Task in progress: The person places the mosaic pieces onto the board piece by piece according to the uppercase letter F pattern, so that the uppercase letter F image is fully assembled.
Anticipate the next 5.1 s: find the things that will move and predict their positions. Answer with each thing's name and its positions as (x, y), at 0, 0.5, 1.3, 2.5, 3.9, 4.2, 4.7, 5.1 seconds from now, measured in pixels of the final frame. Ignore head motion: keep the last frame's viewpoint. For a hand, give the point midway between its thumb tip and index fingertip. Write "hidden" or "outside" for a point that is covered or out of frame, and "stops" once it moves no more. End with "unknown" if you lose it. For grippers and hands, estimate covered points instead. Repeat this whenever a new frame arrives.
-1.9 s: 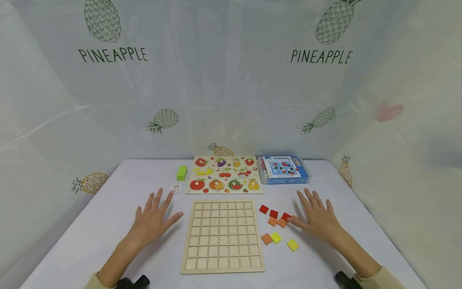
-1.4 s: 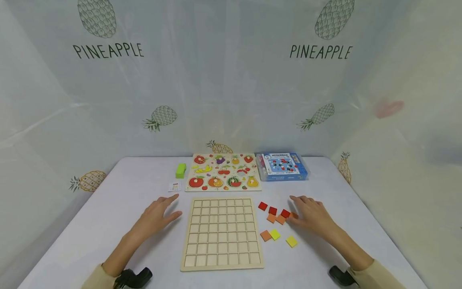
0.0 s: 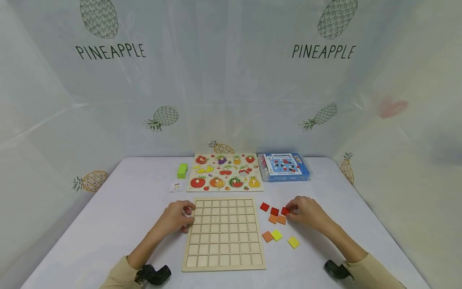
red square mosaic tile: (285, 211) (274, 206) (245, 206) (234, 207) stops
right hand: (289, 216) (278, 211) (247, 210) (236, 211) (276, 213) stops

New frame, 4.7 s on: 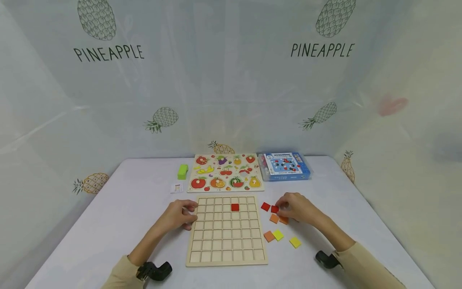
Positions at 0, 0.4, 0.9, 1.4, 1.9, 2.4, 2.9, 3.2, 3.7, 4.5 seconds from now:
red square mosaic tile: (274, 209) (274, 209) (272, 204) (256, 201) (239, 203) (227, 206) stops
right hand: (279, 213) (278, 213) (277, 209) (261, 205) (242, 206) (230, 208) (228, 209) (229, 210) (230, 209) (261, 208)

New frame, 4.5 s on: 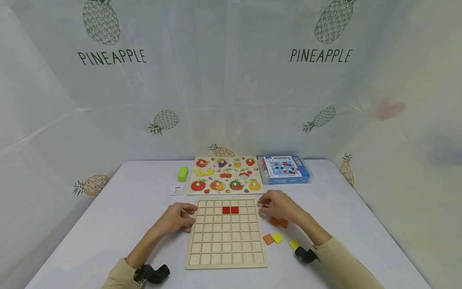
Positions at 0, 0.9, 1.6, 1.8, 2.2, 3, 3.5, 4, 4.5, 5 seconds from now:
red square mosaic tile: hidden (265, 209) (265, 209) (265, 208) (262, 206) (237, 206) (221, 210) stops
right hand: (260, 210) (268, 213) (267, 213) (267, 213) (264, 210) (238, 211) (221, 214) (217, 214) (217, 214) (230, 213)

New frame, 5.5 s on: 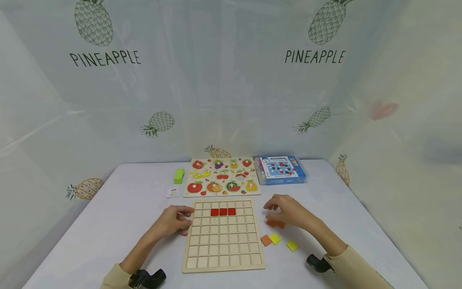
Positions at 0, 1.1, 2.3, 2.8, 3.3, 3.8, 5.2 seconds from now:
orange square mosaic tile: hidden (292, 219) (292, 218) (282, 212) (262, 212) (242, 213) (214, 220)
right hand: (267, 216) (293, 223) (295, 222) (284, 215) (263, 216) (241, 217) (213, 224)

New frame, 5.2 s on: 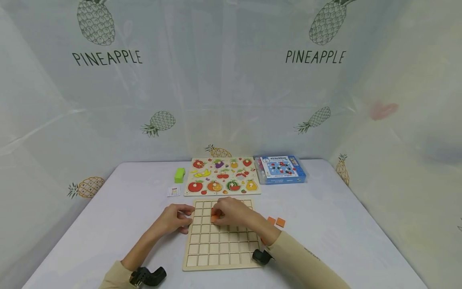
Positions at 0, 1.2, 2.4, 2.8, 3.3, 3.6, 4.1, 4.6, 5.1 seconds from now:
orange square mosaic tile: (280, 222) (280, 222) (281, 223) (281, 222) (281, 221) (280, 221) (276, 216) (262, 215) (246, 218)
right hand: (213, 222) (224, 217) (283, 223) (283, 227) (284, 227) (284, 226) (280, 221) (264, 221) (247, 222)

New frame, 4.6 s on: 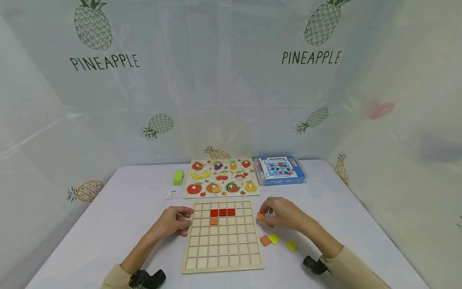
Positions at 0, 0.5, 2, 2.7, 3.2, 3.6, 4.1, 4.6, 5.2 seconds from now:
orange square mosaic tile: (261, 216) (245, 219) (215, 230) stops
right hand: (263, 222) (246, 223) (216, 234) (214, 233) (225, 227) (250, 223) (268, 223) (273, 227) (274, 227)

